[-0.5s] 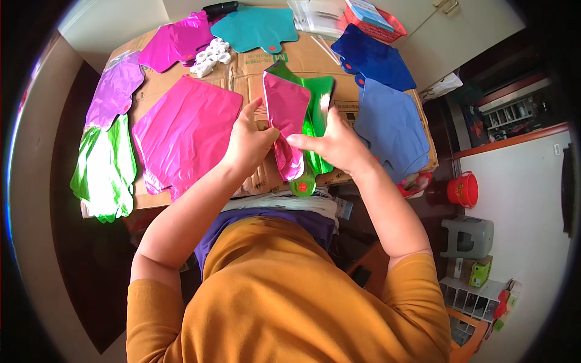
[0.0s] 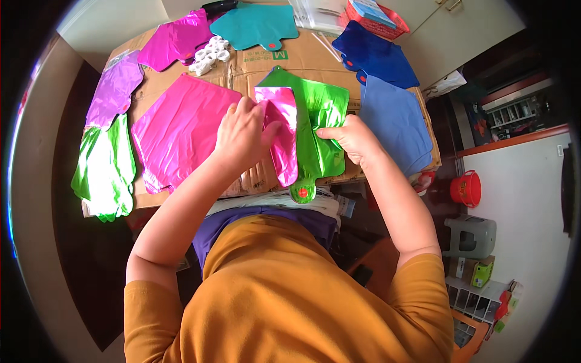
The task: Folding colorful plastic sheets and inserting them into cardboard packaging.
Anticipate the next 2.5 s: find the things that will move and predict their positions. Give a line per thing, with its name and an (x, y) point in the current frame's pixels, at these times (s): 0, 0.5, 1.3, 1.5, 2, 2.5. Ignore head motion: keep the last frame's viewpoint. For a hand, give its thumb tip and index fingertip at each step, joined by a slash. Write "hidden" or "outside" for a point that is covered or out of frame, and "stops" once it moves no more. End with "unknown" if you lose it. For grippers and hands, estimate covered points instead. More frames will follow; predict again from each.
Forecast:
stack of star-shaped foil balloons, green on top and pink underneath: (302, 125) (299, 128) (284, 145) (282, 146) (282, 143) (284, 161)
left hand: (273, 125)/(263, 97) (280, 186)/(259, 145) (301, 199)/(306, 200) (298, 202)/(301, 203) (299, 193)/(300, 197) (297, 193)/(300, 195)
right hand: (319, 133)/(314, 125) (319, 133)/(313, 124) (313, 151)/(309, 138) (325, 127)/(322, 123) (325, 122)/(330, 123) (254, 147)/(226, 143)

